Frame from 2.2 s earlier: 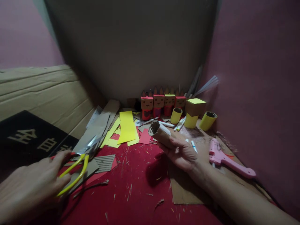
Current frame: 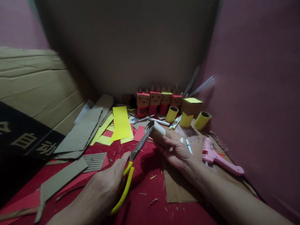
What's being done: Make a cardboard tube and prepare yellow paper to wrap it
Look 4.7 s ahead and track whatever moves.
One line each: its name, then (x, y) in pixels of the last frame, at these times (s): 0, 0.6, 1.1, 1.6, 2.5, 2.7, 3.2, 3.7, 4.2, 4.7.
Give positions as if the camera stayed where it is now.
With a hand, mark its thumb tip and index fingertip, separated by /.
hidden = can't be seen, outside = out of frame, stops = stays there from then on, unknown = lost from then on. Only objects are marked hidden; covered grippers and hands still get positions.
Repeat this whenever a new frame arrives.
cardboard tube with white label: (158, 133) (157, 133) (157, 133) (158, 136) (156, 132) (155, 138) (150, 149) (152, 150) (148, 150) (147, 152)
red and yellow handled scissors: (130, 159) (133, 160) (117, 152) (120, 150) (102, 141) (99, 140) (95, 144) stops
left hand: (122, 175)/(130, 152) (126, 176)/(131, 153) (115, 173)/(119, 145) (116, 171)/(120, 144) unknown
right hand: (162, 138)/(162, 132) (161, 140)/(160, 134) (165, 139)/(163, 132) (167, 135)/(163, 131) (165, 137)/(163, 131) (160, 141)/(158, 136) (148, 159)/(149, 142) (157, 163)/(150, 138) (159, 160)/(149, 142) (154, 161)/(146, 134)

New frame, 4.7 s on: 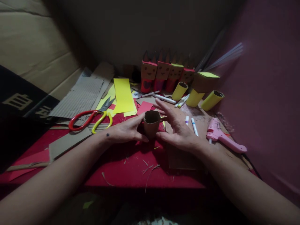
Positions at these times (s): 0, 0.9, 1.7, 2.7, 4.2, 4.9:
cardboard tube with white label: (151, 124) (156, 119) (155, 124) (162, 114) (154, 106) (152, 111)
left hand: (149, 140)/(159, 119) (150, 127)/(156, 112) (142, 119)/(147, 119) (141, 112)/(144, 111) (147, 114)/(146, 115) (149, 119)/(147, 119)
right hand: (159, 133)/(153, 104) (165, 113)/(161, 115) (165, 120)/(157, 118) (171, 108)/(163, 109) (163, 114)/(160, 114) (159, 119)/(157, 117)

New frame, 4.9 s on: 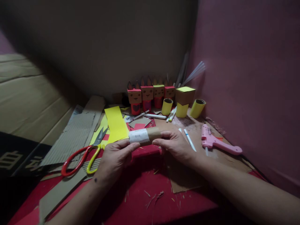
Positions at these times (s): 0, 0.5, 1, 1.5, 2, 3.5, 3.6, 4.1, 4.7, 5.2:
left hand: (143, 144)/(142, 143) (146, 144)/(148, 143) (146, 144)/(149, 142) (146, 144)/(149, 141) (149, 146)/(151, 145) (150, 146)/(152, 147) (148, 146)/(150, 146) (150, 145)/(151, 143) (145, 143)/(148, 138) (145, 142)/(148, 137)
right hand: (153, 143)/(150, 141) (151, 143)/(146, 135) (151, 144)/(147, 140) (150, 144)/(147, 142) (150, 146)/(148, 143) (150, 146)/(148, 143) (149, 145)/(148, 142) (150, 145)/(148, 142) (152, 142)/(150, 141) (153, 140)/(151, 138)

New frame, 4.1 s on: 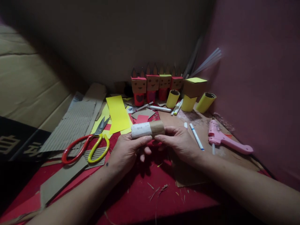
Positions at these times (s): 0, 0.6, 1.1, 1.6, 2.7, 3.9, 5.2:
cardboard tube with white label: (148, 129) (148, 129) (149, 128) (150, 128) (154, 127) (151, 129) (148, 136)
left hand: (154, 138)/(155, 135) (149, 135)/(151, 131) (149, 135)/(151, 130) (149, 137)/(151, 132) (150, 138)/(151, 140) (150, 137)/(151, 136) unknown
right hand: (155, 138)/(152, 135) (156, 135)/(155, 133) (157, 133)/(155, 130) (156, 136)/(153, 129) (158, 132)/(154, 127) (154, 139)/(151, 135) (154, 145)/(152, 139)

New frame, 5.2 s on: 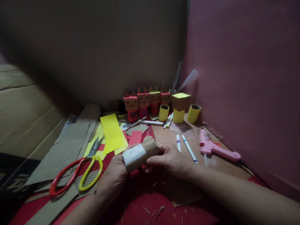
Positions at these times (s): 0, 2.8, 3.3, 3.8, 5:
cardboard tube with white label: (141, 154) (153, 141) (152, 142) stops
large corrugated cardboard sheets: (62, 151) hidden (44, 159) (52, 157) (43, 149)
narrow yellow paper strip: (94, 139) (94, 139) (78, 139) (96, 138) (81, 128)
right hand: (147, 163)/(145, 156) (158, 141)/(157, 139) (157, 141)/(157, 140) (157, 141)/(156, 139) (155, 141)/(156, 142)

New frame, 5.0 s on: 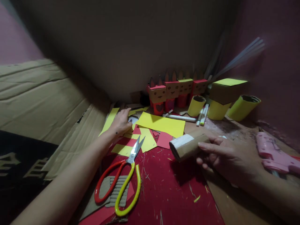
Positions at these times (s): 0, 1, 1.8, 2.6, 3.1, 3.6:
cardboard tube with white label: (188, 146) (189, 145) (195, 169) (191, 186) (188, 146) (185, 149)
red and yellow handled scissors: (127, 166) (127, 166) (127, 166) (118, 146) (115, 144) (115, 144)
large corrugated cardboard sheets: (77, 139) (89, 142) (71, 147) stops
left hand: (131, 122)/(132, 110) (112, 112)/(111, 115) (125, 131)/(124, 126) (119, 153)/(112, 142) (185, 150)/(182, 143) (188, 153)/(180, 141)
right hand: (196, 144)/(194, 144) (197, 144)/(193, 143) (200, 159)/(200, 165) (200, 178)/(193, 178) (201, 152)/(190, 143) (196, 156)/(188, 152)

